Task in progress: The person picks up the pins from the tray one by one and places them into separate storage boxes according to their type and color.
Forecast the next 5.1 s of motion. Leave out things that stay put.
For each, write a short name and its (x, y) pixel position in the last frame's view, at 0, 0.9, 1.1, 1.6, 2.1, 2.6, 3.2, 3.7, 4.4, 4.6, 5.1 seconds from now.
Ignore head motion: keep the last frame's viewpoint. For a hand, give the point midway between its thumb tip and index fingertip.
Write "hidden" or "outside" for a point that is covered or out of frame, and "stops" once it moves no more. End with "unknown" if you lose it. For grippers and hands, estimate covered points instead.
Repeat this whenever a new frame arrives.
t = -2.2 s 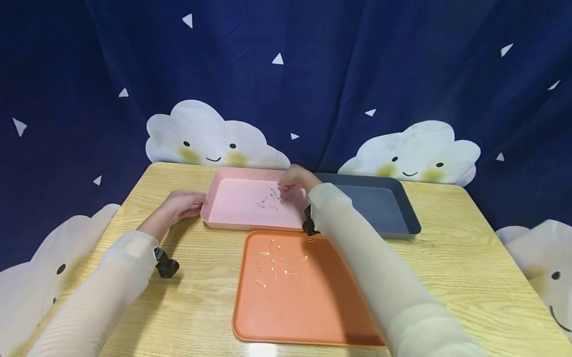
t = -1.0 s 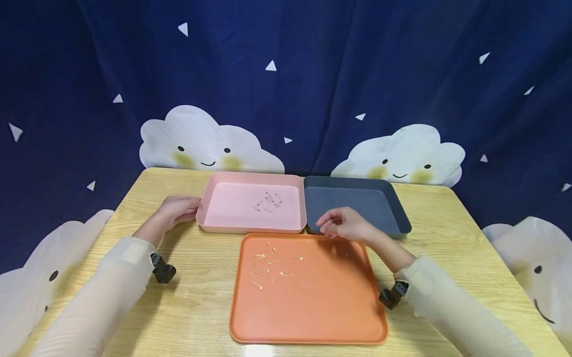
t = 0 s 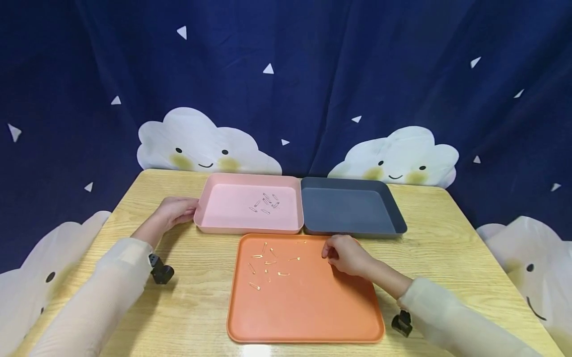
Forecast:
silver safety pin: (328, 259) (321, 265) (318, 269) (309, 267) (296, 252) (287, 229) (279, 210) (276, 199) stops
right hand: (332, 258) (325, 265) (319, 268) (308, 262) (293, 244) (285, 223) (277, 207) (276, 197) (278, 196) (283, 195) (330, 208)

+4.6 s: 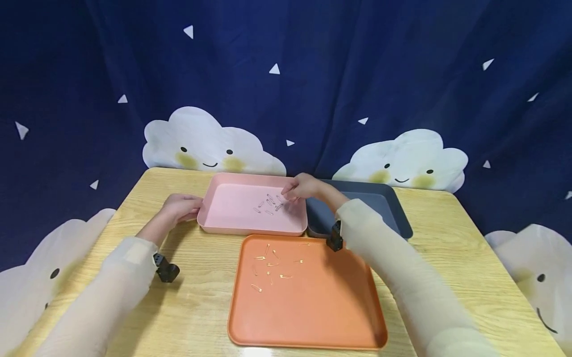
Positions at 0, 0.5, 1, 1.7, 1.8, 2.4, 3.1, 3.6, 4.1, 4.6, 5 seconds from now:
gold safety pin: (256, 288) (256, 288) (256, 288) (256, 288) (256, 288) (256, 288) (256, 288) (256, 288) (259, 286) (270, 288) (279, 289)
left hand: (206, 202) (202, 200) (229, 208) (267, 269) (267, 272) (262, 280) (259, 282) (261, 284) (260, 289) (262, 288) (280, 288)
right hand: (287, 197) (334, 211) (395, 204) (409, 211) stops

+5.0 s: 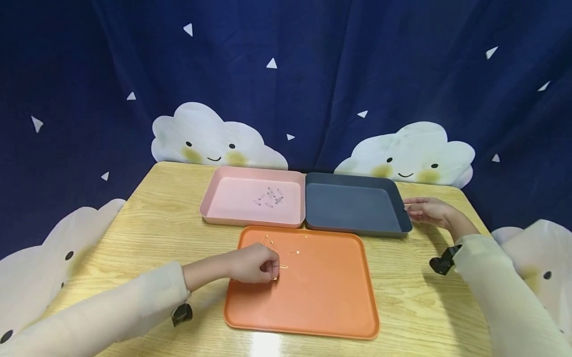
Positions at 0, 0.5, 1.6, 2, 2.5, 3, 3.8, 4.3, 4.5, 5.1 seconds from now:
gold safety pin: (274, 278) (291, 251) (327, 199) hidden hidden hidden (335, 206) stops
left hand: (274, 276) (293, 250) (334, 196) (334, 193) (344, 196) (343, 199) (292, 257) (286, 268) (285, 267) (294, 263)

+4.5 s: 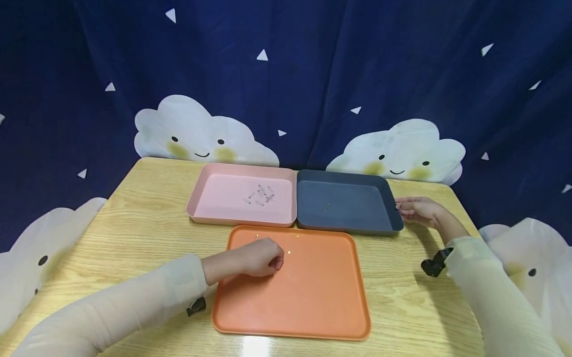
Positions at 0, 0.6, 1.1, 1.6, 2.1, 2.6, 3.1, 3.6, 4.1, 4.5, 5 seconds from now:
gold safety pin: (277, 267) (280, 266) (285, 264) (296, 248) (311, 226) (317, 207) hidden hidden hidden hidden (323, 210)
left hand: (276, 269) (286, 264) (292, 259) (305, 242) (319, 222) (323, 206) (323, 195) (317, 192) (325, 198) (331, 208) (308, 248)

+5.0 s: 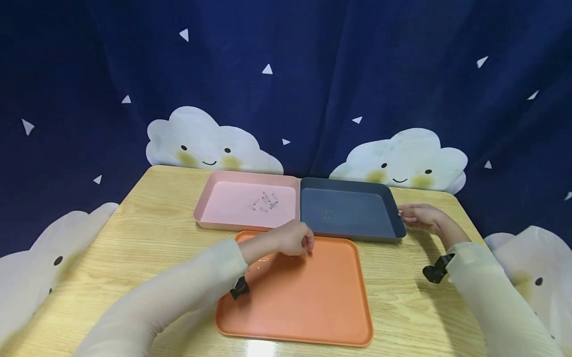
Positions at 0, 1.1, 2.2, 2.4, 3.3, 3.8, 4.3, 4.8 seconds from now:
gold safety pin: hidden (294, 262) (313, 231) (315, 224) (318, 203) (317, 204) stops
left hand: (310, 252) (294, 263) (315, 234) (317, 227) (323, 204) (318, 199) unknown

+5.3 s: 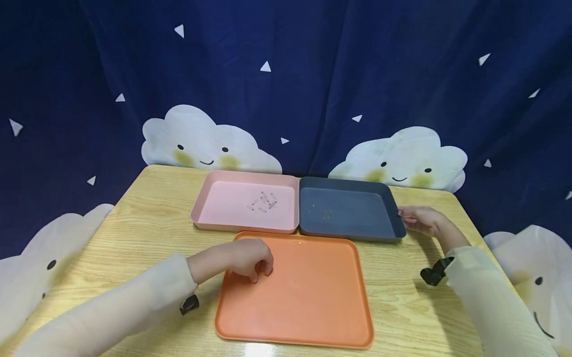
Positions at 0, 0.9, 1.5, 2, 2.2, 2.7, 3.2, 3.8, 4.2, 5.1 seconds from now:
gold safety pin: hidden hidden (270, 269) (279, 256) (283, 249) (296, 232) (309, 212) (321, 203) hidden hidden
left hand: (262, 278) (266, 278) (279, 267) (288, 251) (291, 244) (304, 227) (318, 208) (329, 200) (323, 195) (320, 200)

